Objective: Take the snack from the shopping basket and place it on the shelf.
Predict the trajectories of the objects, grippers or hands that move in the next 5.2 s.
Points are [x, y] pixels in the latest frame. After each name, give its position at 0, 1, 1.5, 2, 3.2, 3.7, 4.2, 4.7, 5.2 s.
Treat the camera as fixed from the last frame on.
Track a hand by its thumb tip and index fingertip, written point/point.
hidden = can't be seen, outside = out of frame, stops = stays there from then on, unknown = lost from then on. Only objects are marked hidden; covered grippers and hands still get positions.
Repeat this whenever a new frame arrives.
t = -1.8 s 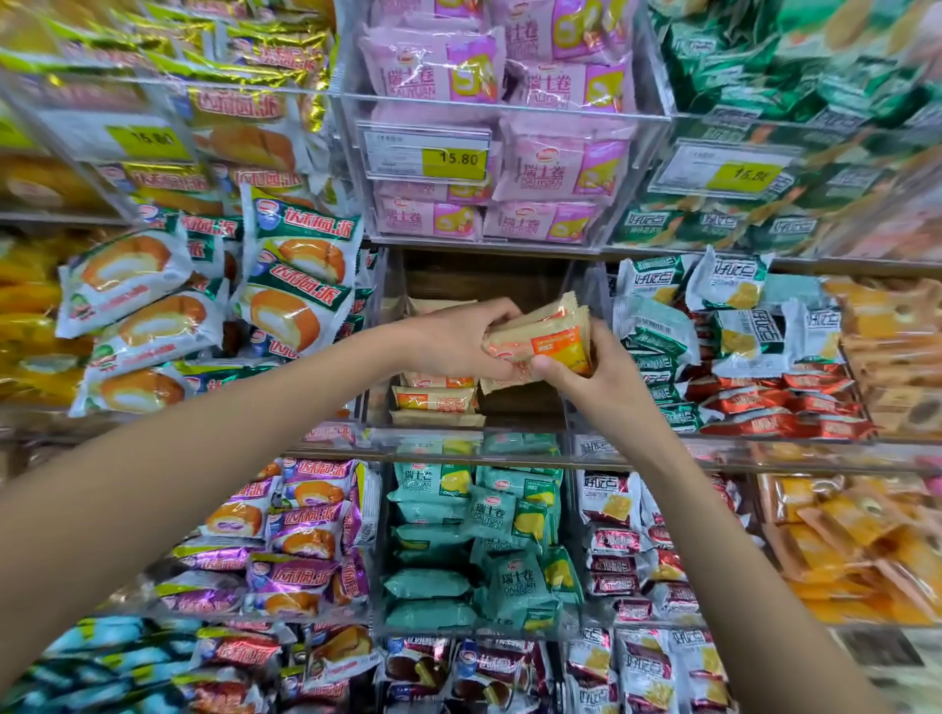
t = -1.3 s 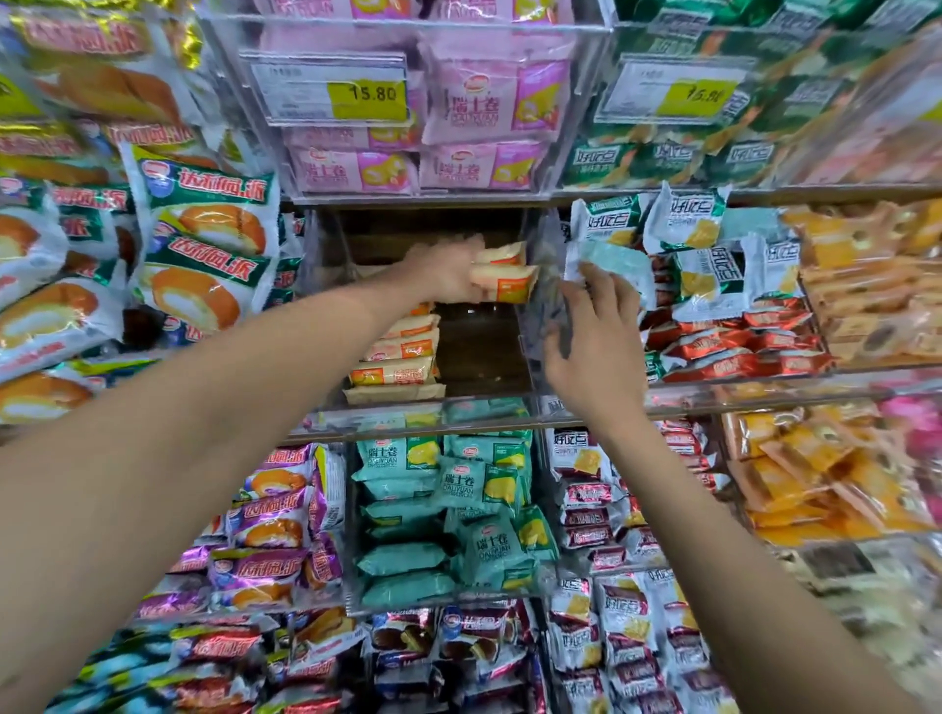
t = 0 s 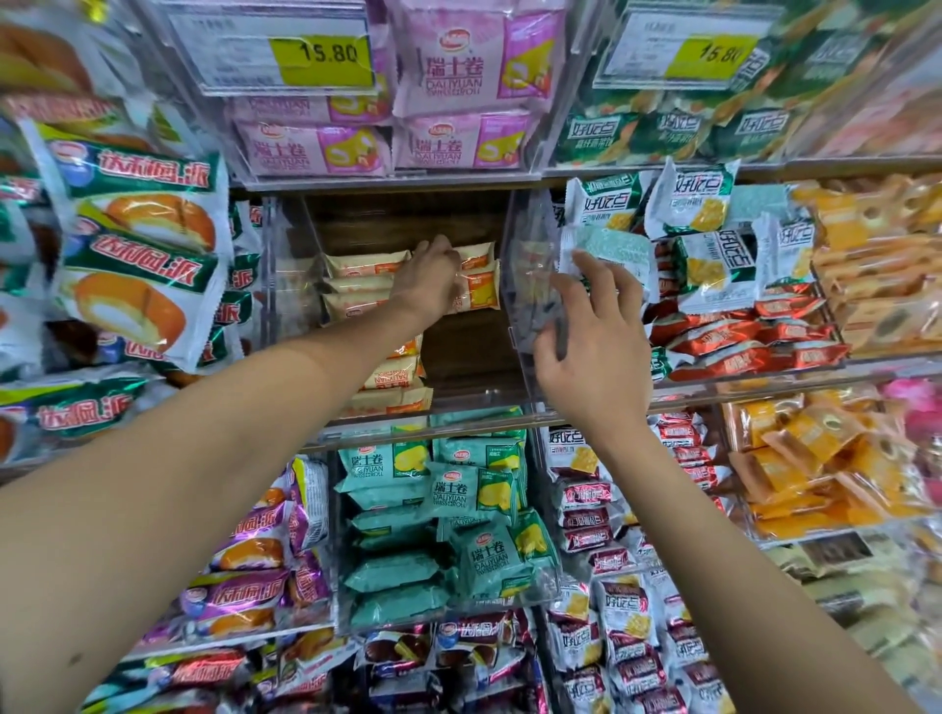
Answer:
left hand: [452, 281]/[455, 259] outside outside unknown
right hand: [550, 323]/[559, 282] outside outside outside outside outside outside outside outside

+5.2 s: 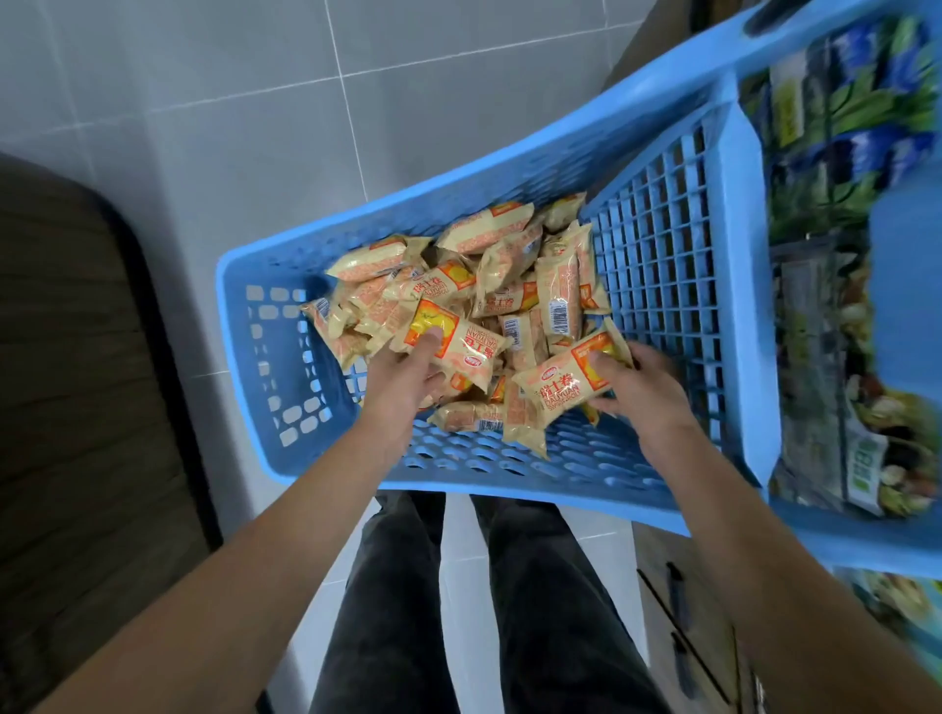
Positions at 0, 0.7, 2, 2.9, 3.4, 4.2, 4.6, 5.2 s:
beige Swiss roll packet: [571, 375] [540, 358] [544, 361] outside hidden hidden hidden hidden
beige Swiss roll packet: [452, 342] [503, 386] [533, 399] outside hidden hidden hidden hidden
beige Swiss roll packet: [436, 283] [436, 283] [436, 312] hidden hidden hidden outside outside
left hand: [436, 329]/[441, 329] [515, 366]/[519, 334] [438, 324]/[416, 305] outside unknown
right hand: [591, 349]/[593, 345] [533, 353]/[517, 332] [553, 349]/[560, 335] unknown

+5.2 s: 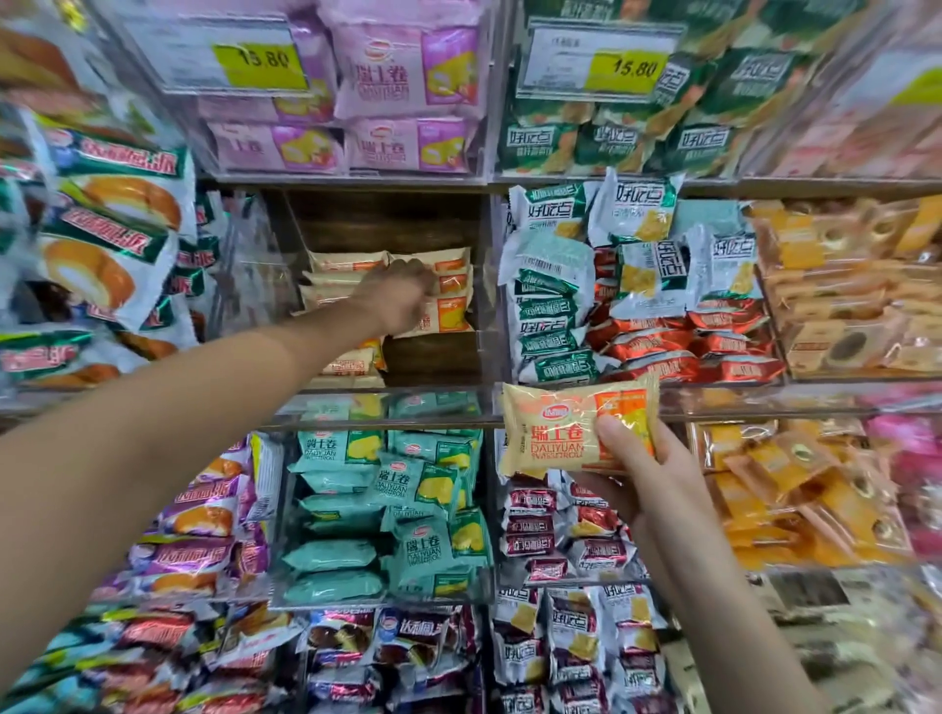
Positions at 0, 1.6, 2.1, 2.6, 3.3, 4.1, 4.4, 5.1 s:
beige Swiss roll packet: [578, 425] [441, 349] [441, 351] [450, 348] [358, 433] hidden hidden hidden
left hand: [420, 308]/[426, 289] [426, 360]/[447, 306] [443, 352]/[444, 323] [448, 346]/[451, 314] [359, 509]/[379, 509] unknown
right hand: [605, 429]/[591, 403] [491, 317]/[490, 276] [489, 314]/[488, 275] [490, 314]/[490, 277] [496, 561]/[482, 539] outside outside outside

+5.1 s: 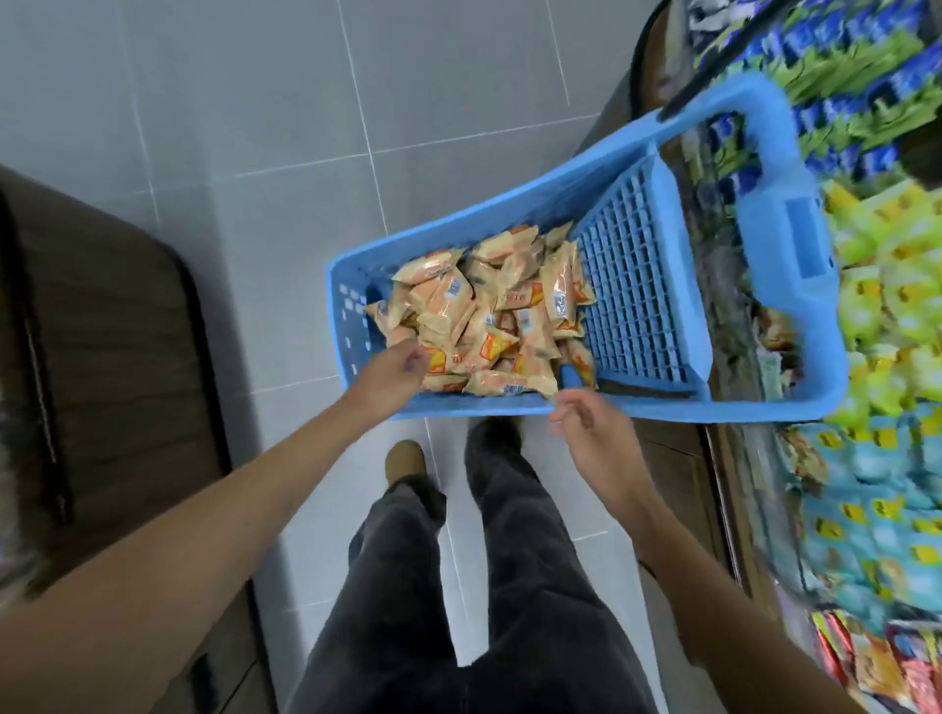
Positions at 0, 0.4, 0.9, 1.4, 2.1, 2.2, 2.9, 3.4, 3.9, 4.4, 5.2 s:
beige Swiss roll packet: [483, 350] [494, 341] [487, 315] [516, 341] [589, 321] [585, 319] [580, 303] [582, 315] [620, 327] [736, 586] outside
beige Swiss roll packet: [520, 266] [520, 266] [520, 266] [520, 266] [524, 270] [525, 269] [539, 313] [546, 327] [567, 338] [647, 546] outside
beige Swiss roll packet: hidden hidden hidden hidden hidden hidden [503, 269] [500, 285] [525, 301] [569, 445] outside
left hand: [423, 356]/[429, 361] [496, 342]/[481, 324] [479, 303]/[480, 306] [505, 324]/[503, 326] [525, 293]/[511, 286] [520, 293]/[505, 286] [513, 299]/[524, 302] [486, 304]/[494, 275] [505, 280]/[518, 299] [538, 375]/[566, 420] outside
right hand: [567, 408]/[548, 401] [554, 331]/[545, 339] [545, 334]/[534, 331] [523, 313]/[517, 308] [587, 310]/[609, 297] [585, 312]/[599, 308] [581, 290]/[575, 287] [584, 304]/[588, 300] [616, 313]/[616, 307] [750, 576]/[750, 559] outside

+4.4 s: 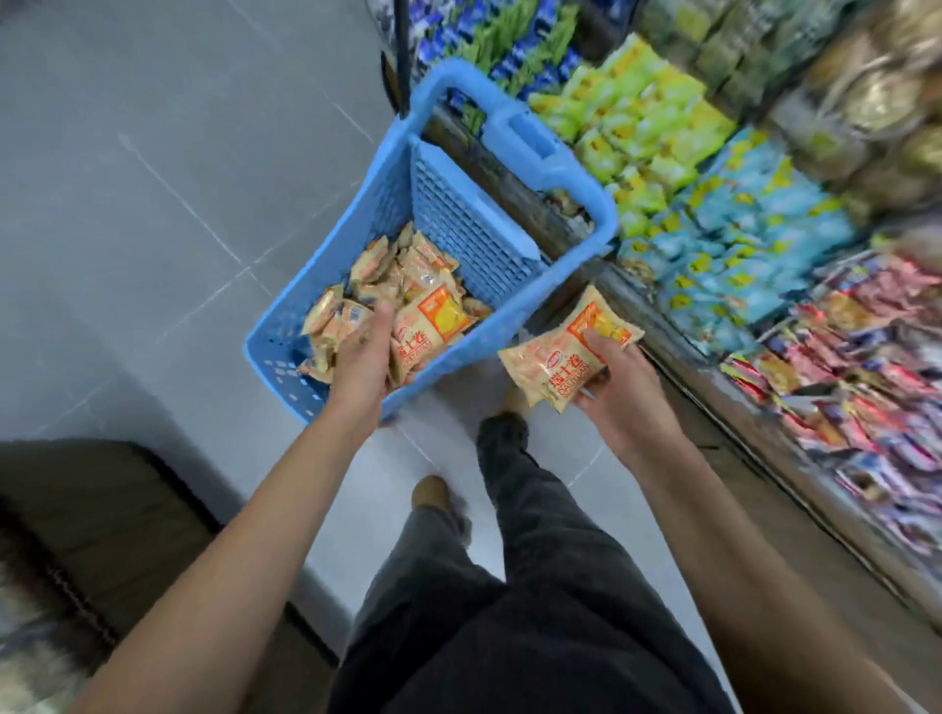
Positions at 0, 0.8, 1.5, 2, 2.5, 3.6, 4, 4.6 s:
beige Swiss roll packet: [580, 349] outside outside outside outside hidden hidden outside
beige Swiss roll packet: [524, 365] outside outside outside outside outside outside outside
beige Swiss roll packet: [427, 327] outside outside outside outside hidden hidden hidden
left hand: [385, 298]/[417, 314] outside outside unknown
right hand: [579, 336]/[575, 327] outside outside outside outside outside outside outside

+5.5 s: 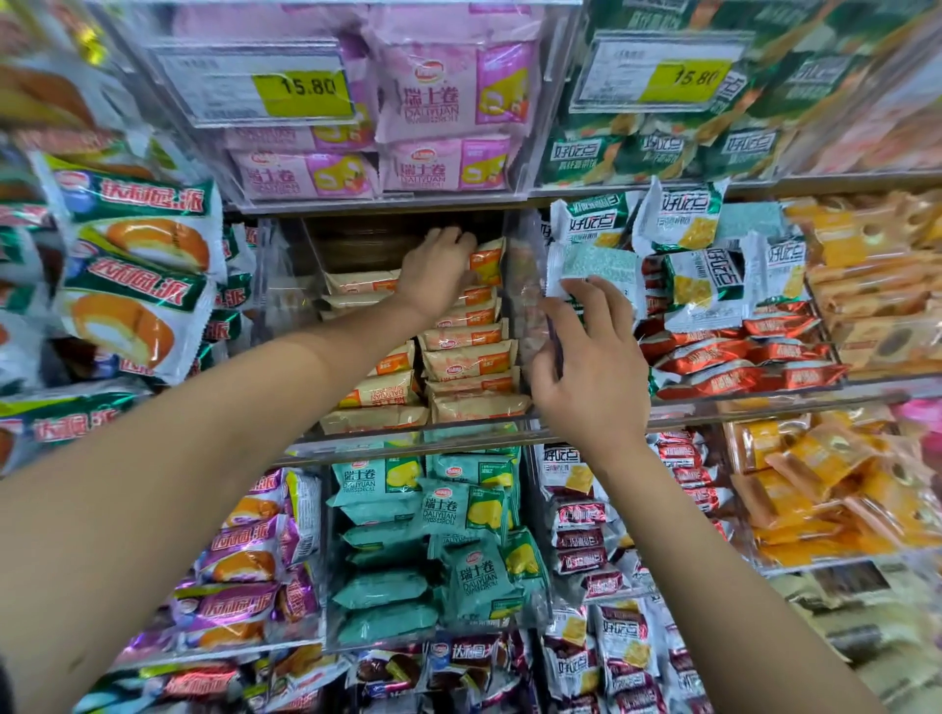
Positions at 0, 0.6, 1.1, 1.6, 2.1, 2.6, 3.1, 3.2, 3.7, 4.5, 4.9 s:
beige Swiss roll packet: [480, 265] [418, 371] hidden hidden hidden hidden hidden hidden hidden hidden hidden
left hand: [471, 272]/[466, 243] [361, 570]/[383, 544] outside unknown
right hand: [550, 341]/[552, 312] [507, 545]/[501, 507] outside outside outside outside outside outside outside outside outside

